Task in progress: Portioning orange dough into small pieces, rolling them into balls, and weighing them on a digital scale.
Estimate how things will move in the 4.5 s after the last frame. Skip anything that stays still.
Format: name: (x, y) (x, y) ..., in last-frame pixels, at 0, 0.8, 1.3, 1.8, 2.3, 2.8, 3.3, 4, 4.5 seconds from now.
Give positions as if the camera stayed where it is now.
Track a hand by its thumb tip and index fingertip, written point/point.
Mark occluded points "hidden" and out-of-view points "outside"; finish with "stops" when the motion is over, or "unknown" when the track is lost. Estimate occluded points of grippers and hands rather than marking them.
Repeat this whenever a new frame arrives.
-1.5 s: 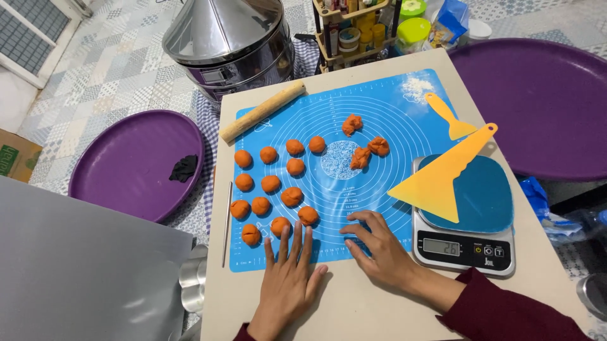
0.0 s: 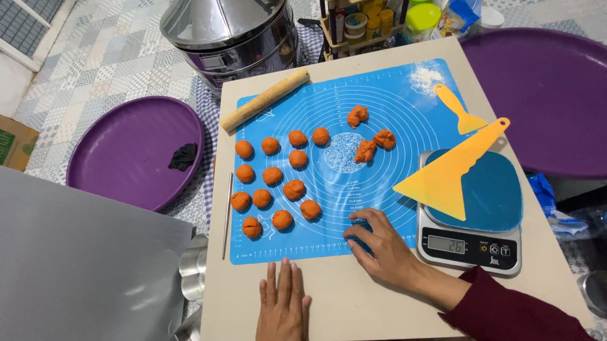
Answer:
large yellow triangular dough scraper: (447, 175) (452, 170) (462, 179) stops
left hand: (308, 299)/(296, 267) (300, 317)/(292, 291) (319, 277)/(300, 246) (309, 266)/(288, 240) (304, 272)/(282, 243) (287, 280)/(264, 255) (309, 297)/(290, 263) (333, 287)/(319, 248) (319, 324)/(312, 306)
right hand: (349, 243)/(345, 237) (390, 203)/(388, 175) (386, 206)/(394, 180) (341, 262)/(335, 243) (341, 263)/(336, 246) stops

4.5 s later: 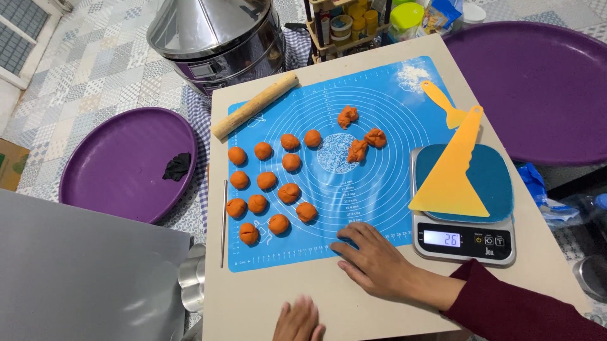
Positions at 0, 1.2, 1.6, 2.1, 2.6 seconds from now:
left hand: (322, 325)/(315, 308) (332, 273)/(315, 238) (317, 318)/(306, 290) (333, 272)/(318, 239) (327, 305)/(310, 271)

